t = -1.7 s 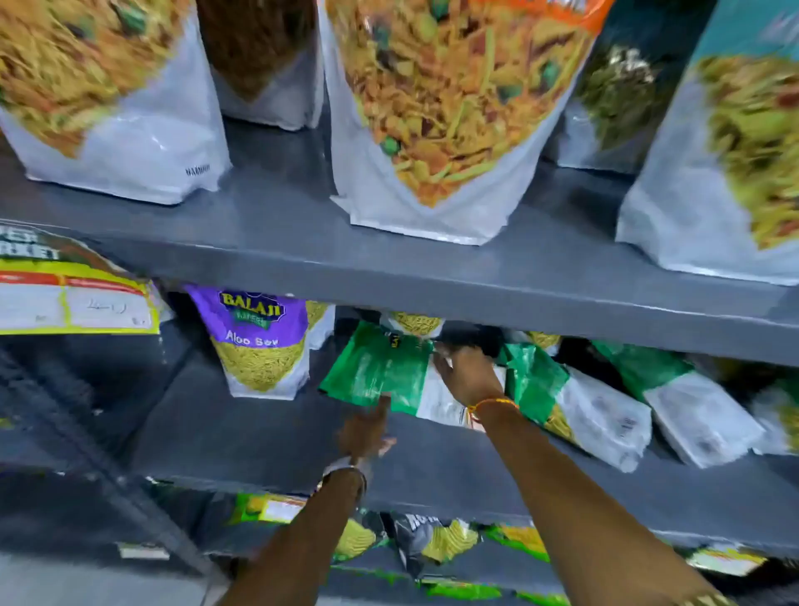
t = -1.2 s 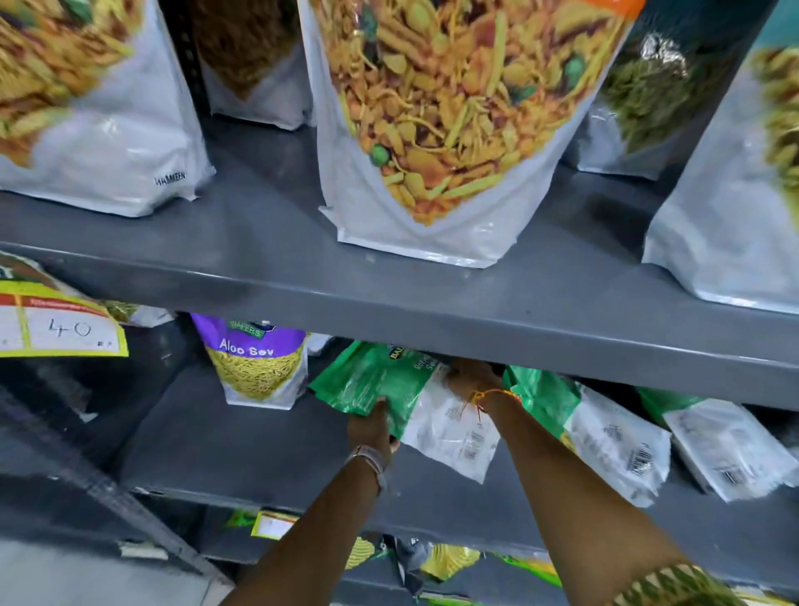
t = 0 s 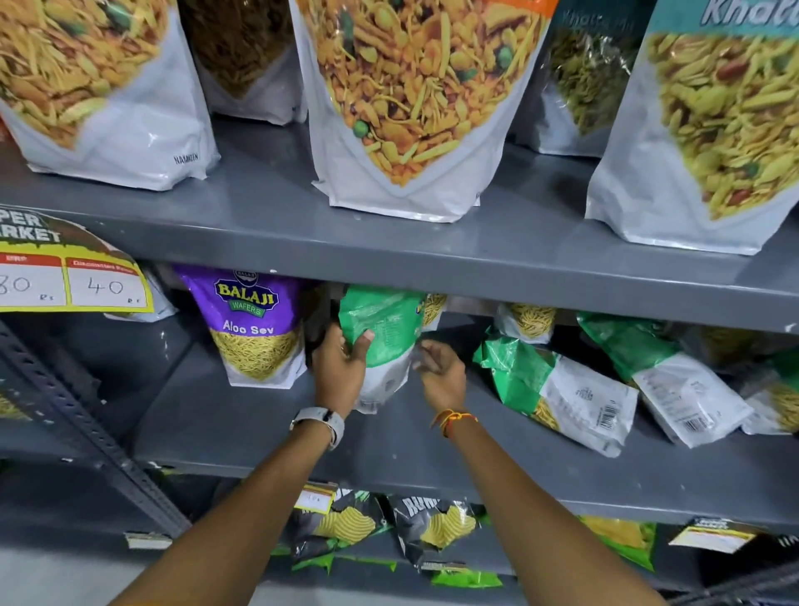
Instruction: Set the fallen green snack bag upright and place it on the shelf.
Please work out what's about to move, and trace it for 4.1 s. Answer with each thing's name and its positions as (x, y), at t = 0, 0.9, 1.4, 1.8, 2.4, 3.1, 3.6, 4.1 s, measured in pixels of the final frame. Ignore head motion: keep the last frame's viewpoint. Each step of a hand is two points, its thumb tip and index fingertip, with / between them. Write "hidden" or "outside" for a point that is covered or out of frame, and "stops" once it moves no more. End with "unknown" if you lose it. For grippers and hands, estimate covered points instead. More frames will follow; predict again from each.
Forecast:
green Balaji Ratlami Sev bag: (557, 392) (557, 392) (557, 392) (557, 392) (557, 397) (566, 372) (566, 371) (553, 382)
left hand: (372, 329)/(359, 334) (381, 340)/(357, 333) (381, 349)/(355, 345) (506, 401)/(497, 433) (569, 419)/(568, 427) (562, 389)/(531, 359) (564, 337)/(541, 349) (520, 347)/(512, 351)
right hand: (425, 374)/(422, 351) (402, 380)/(417, 351) (412, 380)/(426, 365) (578, 346)/(587, 356) (575, 394)/(580, 401) (575, 408)/(586, 376) (566, 388)/(595, 377) (535, 408)/(552, 381)

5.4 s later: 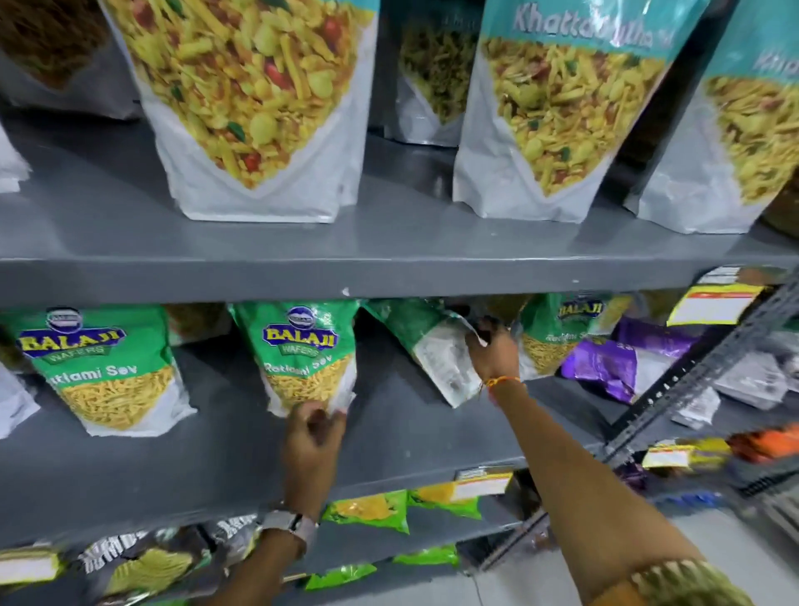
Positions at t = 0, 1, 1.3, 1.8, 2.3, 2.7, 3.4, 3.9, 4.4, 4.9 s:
green Balaji Ratlami Sev bag: (301, 356) (318, 360) stops
green Balaji Ratlami Sev bag: (432, 346) (444, 357) (439, 351) (440, 352) (443, 359) (443, 350) (448, 342) stops
green Balaji Ratlami Sev bag: (562, 332) (562, 332) (562, 332) (562, 332) (562, 332) (562, 332) (562, 332) (555, 336) (571, 345) (577, 346)
left hand: (346, 408)/(328, 408) (456, 380)/(429, 348) (442, 375)/(421, 349) (396, 323)/(399, 342) (423, 326)/(412, 338) (456, 360)/(398, 345) (526, 385)/(502, 365) (549, 343)/(518, 336) (552, 360)/(533, 352) (452, 387)/(424, 388)
right hand: (468, 336)/(479, 332) (476, 366)/(481, 348) (467, 364)/(473, 347) (416, 385)/(453, 351) (455, 377)/(468, 343) (458, 372)/(463, 350) (567, 362)/(582, 347) (557, 366)/(565, 341) (565, 380)/(581, 355) (494, 402)/(497, 387)

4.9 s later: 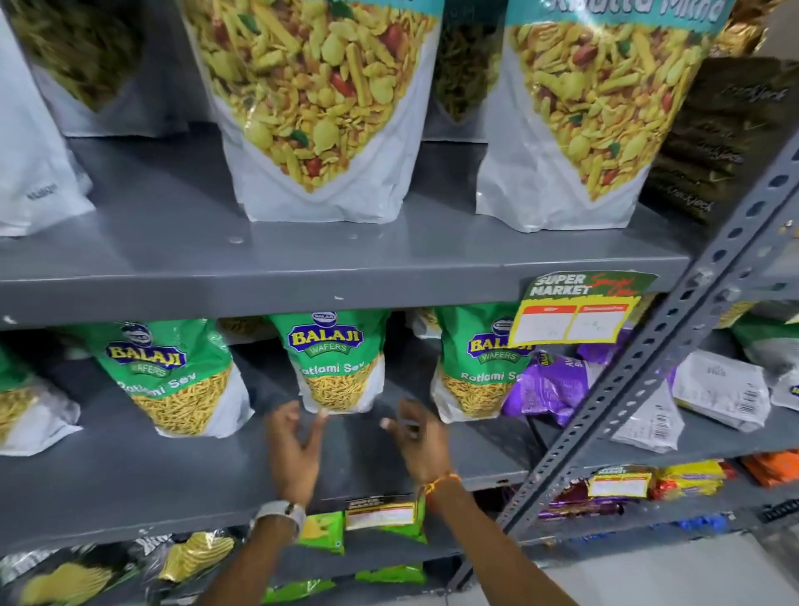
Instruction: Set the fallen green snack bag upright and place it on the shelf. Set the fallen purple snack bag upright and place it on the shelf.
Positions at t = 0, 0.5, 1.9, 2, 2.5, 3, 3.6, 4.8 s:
green Balaji Ratlami Sev bag: (27, 405) (27, 405) (27, 405) (27, 405) (27, 405) (27, 405) (2, 389) outside
green Balaji Ratlami Sev bag: (333, 359) (338, 362) (397, 373) stops
left hand: (328, 409)/(305, 408) (332, 397)/(308, 369) (159, 417)/(117, 378) (167, 419)/(152, 384) (163, 420)/(151, 399) (150, 426)/(136, 390) outside outside
right hand: (384, 425)/(395, 408) (342, 395)/(368, 367) (189, 420)/(248, 374) (165, 416)/(235, 383) (185, 423)/(228, 397) (187, 429)/(219, 402) outside/(18, 403) outside

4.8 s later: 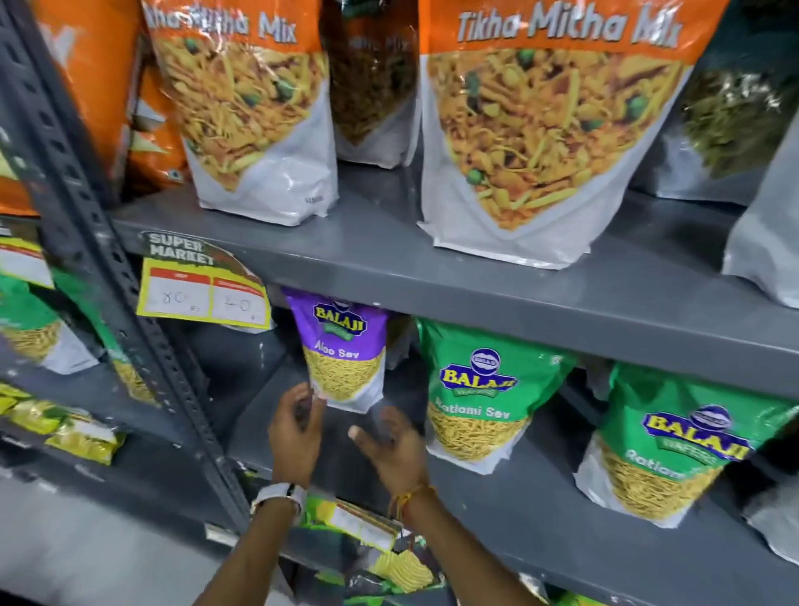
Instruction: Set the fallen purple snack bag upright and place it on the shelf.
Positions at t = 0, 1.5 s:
left hand: (322, 399)/(312, 387) (321, 386)/(312, 367)
right hand: (354, 441)/(371, 421) (338, 406)/(367, 398)

